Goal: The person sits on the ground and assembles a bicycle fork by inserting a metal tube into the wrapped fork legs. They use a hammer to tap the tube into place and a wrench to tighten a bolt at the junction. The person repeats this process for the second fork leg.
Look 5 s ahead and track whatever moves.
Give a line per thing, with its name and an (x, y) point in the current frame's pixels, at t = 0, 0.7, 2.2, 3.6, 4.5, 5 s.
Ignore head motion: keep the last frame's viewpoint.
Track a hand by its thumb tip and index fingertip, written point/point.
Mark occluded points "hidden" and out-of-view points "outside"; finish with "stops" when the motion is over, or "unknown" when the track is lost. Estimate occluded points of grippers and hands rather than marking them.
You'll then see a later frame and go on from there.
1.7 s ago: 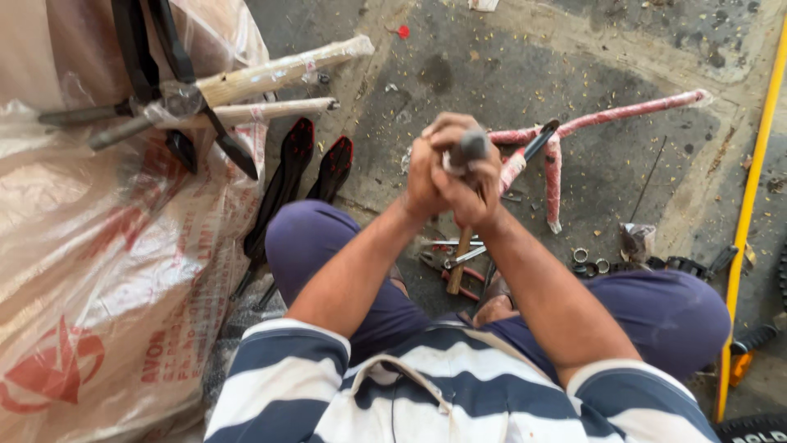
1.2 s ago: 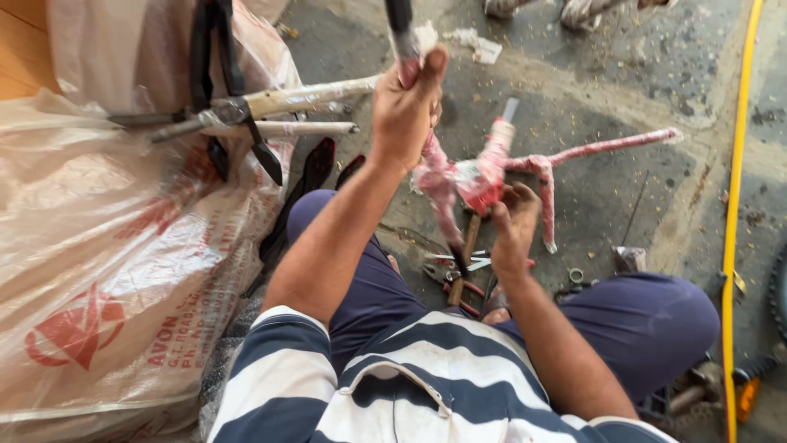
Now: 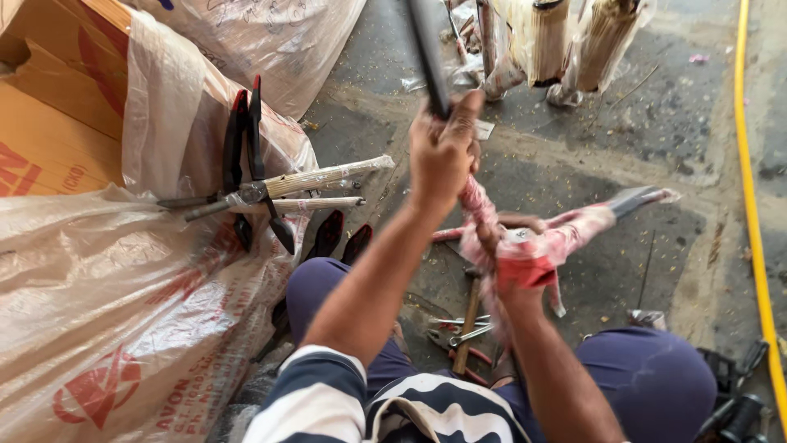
short red-wrapped handlebar with bare black ends: (489, 244) (501, 246) (427, 187) (425, 216) stops
long handlebar with stem, fully wrapped in red plastic: (541, 229) (541, 229) (537, 227) (527, 243) (518, 246) (509, 287)
left hand: (477, 99)/(471, 114) (519, 132)/(506, 146) (423, 246)/(406, 243) (496, 276)/(497, 270) (497, 306)/(503, 274) (493, 300)/(492, 274)
right hand: (523, 244)/(504, 214) (510, 228)/(513, 228) (532, 267)/(560, 261) (510, 294)/(508, 291) (521, 240)/(525, 233) (555, 279)/(524, 270)

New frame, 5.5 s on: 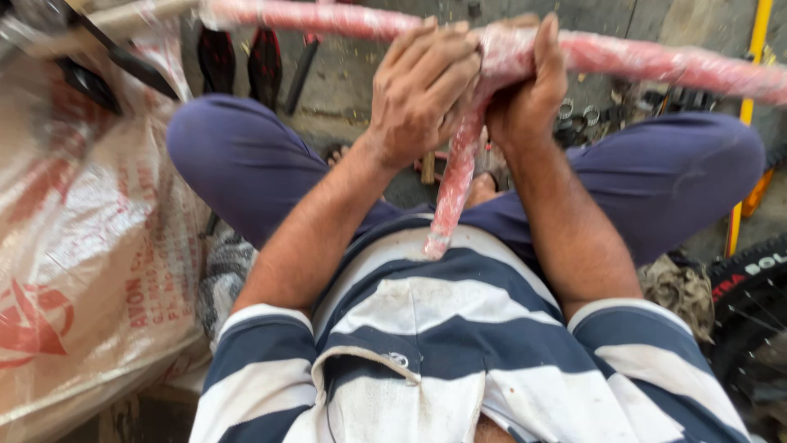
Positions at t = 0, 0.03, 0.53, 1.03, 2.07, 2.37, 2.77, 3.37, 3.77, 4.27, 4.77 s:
long handlebar with stem, fully wrapped in red plastic: (502, 55) (503, 54) (492, 55) (490, 53) (510, 57) (482, 51) (450, 84) (462, 108) (465, 118) (472, 124) (477, 128)
left hand: (473, 76)/(477, 55) (474, 77)/(478, 57) (468, 15)/(463, 7) (455, 63)/(442, 58) unknown
right hand: (557, 27)/(514, 35) (557, 28)/(517, 37) (532, 41)/(513, 39) (547, 32)/(508, 31) (554, 43)/(523, 33) (544, 34)/(500, 25) (459, 144)/(468, 124) (472, 153)/(454, 127) (478, 141)/(472, 129) (508, 143)/(486, 126) (501, 180)/(483, 162)

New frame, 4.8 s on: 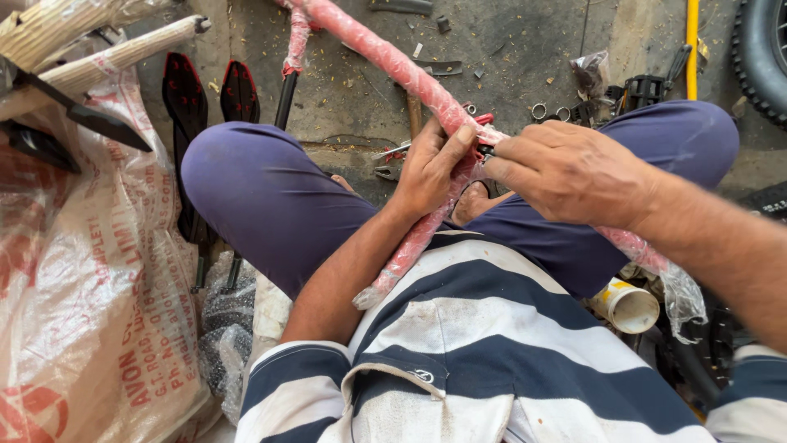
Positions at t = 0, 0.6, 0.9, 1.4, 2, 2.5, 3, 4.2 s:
long handlebar with stem, fully wrapped in red plastic: (480, 140) (488, 157) (492, 156) (479, 154) (463, 157) (464, 162) (468, 168) (470, 168)
left hand: (469, 131)/(478, 125) (472, 139)/(483, 126) (480, 160)/(472, 122) (469, 170)/(464, 119) (450, 133)/(448, 148) (455, 146)/(452, 158) (458, 149)/(454, 157) (456, 161)/(450, 156)
right hand: (514, 187)/(495, 172) (515, 211)/(515, 206) (499, 180)/(514, 172) (513, 150)/(516, 150) (478, 202)/(483, 171) (474, 202)/(485, 181) (478, 193)/(499, 188) (504, 169)/(532, 150)

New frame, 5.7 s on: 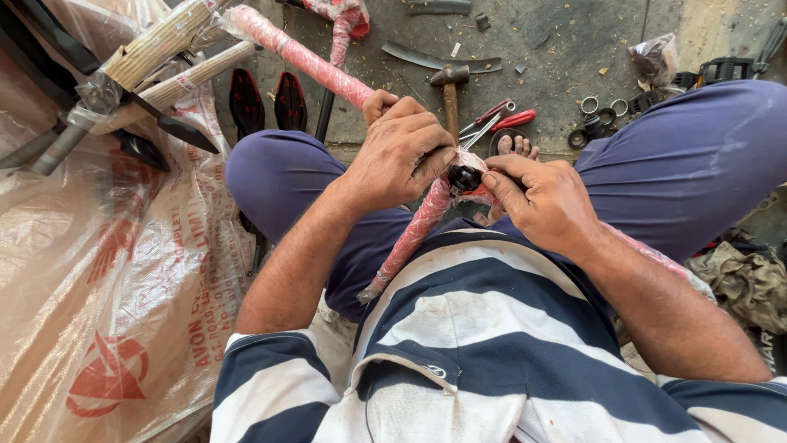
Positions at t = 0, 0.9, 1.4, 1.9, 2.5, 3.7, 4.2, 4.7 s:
long handlebar with stem, fully wrapped in red plastic: (462, 172) (449, 148) (357, 70) (344, 68) (363, 50) (364, 38) (358, 46) (369, 58)
hammer with wooden handle: (450, 111) (450, 111) (450, 111) (450, 106) (439, 83) (440, 91) (436, 87) (383, 17)
left hand: (456, 157)/(449, 149) (430, 137)/(469, 132) (318, 60)/(358, 40) (312, 83)/(304, 66) (319, 52)/(360, 34) (329, 39)/(363, 13) (320, 50)/(350, 22) (341, 53)/(391, 39)
right hand: (487, 178)/(482, 171) (478, 147)/(474, 135) (471, 76)/(478, 67) (435, 133)/(444, 101) (431, 71)/(442, 76) (488, 54)/(470, 80) (461, 74)/(455, 82) (389, 61)/outside

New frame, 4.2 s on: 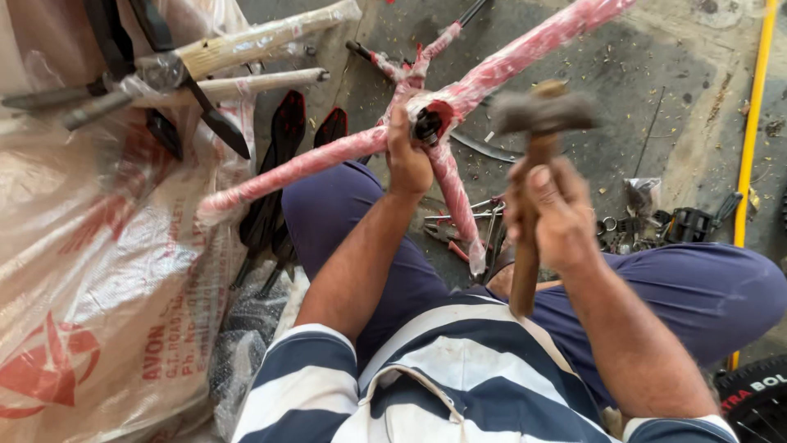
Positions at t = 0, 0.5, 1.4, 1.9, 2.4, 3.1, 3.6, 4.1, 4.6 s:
long handlebar with stem, fully wrapped in red plastic: (427, 119) (448, 137) (451, 177) (454, 178) (453, 175) (407, 148) (423, 147) (446, 151) (430, 151)
hammer with wooden handle: (535, 191) (524, 132) (513, 161) (516, 165) (575, 204) (566, 187) (574, 178) stops
silver offset wrench: (493, 229) (493, 229) (493, 229) (493, 229) (493, 229) (493, 229) (483, 212) (533, 170) (501, 179)
left hand: (395, 113)/(426, 98) (422, 124)/(462, 125) (427, 165)/(458, 164) (415, 155)/(459, 162) (420, 153)/(449, 152) (415, 124)/(395, 144) (446, 168)/(424, 143) (444, 163)/(445, 136) (440, 171)/(433, 135)
right hand: (527, 177)/(514, 179) (471, 148)/(512, 110) (479, 164)/(506, 150) (487, 177)/(507, 153) (568, 212)/(565, 190) (514, 200)/(512, 196) (469, 209)/(472, 203) (481, 183)/(494, 187) (488, 191)/(483, 182)

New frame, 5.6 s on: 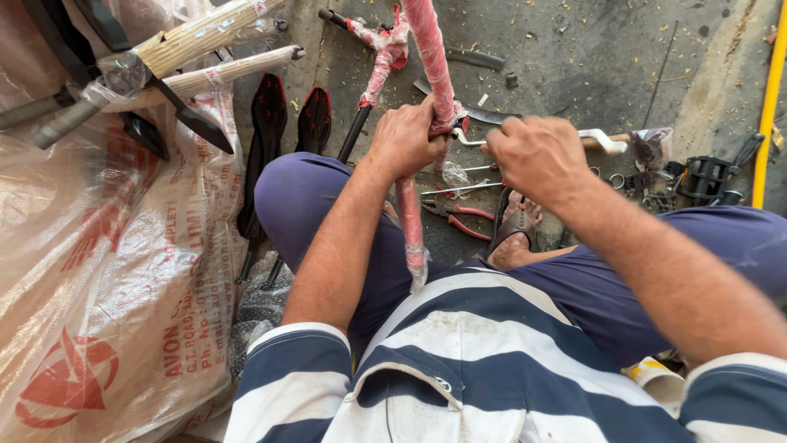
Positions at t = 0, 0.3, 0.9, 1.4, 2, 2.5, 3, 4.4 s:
long handlebar with stem, fully wrapped in red plastic: (443, 121) (431, 124) (446, 116) (452, 130) (446, 126) (434, 122) (431, 135) (427, 139)
silver offset wrench: (541, 139) (528, 140) (544, 114) (477, 159) (551, 137) (511, 158) (536, 134) (525, 135)
left hand: (444, 137)/(441, 106) (435, 142)/(430, 116) (447, 131)/(443, 105) (448, 142)/(447, 118) (449, 140)/(446, 115) (440, 136)/(433, 109) (438, 150)/(436, 124) (444, 153)/(431, 138)
right hand: (487, 153)/(502, 152) (472, 156)/(494, 157) (481, 142)/(497, 142) (441, 151)/(444, 149) (477, 159)/(499, 157) (461, 159)/(478, 156) (461, 158)/(492, 160) (485, 159)/(520, 158)

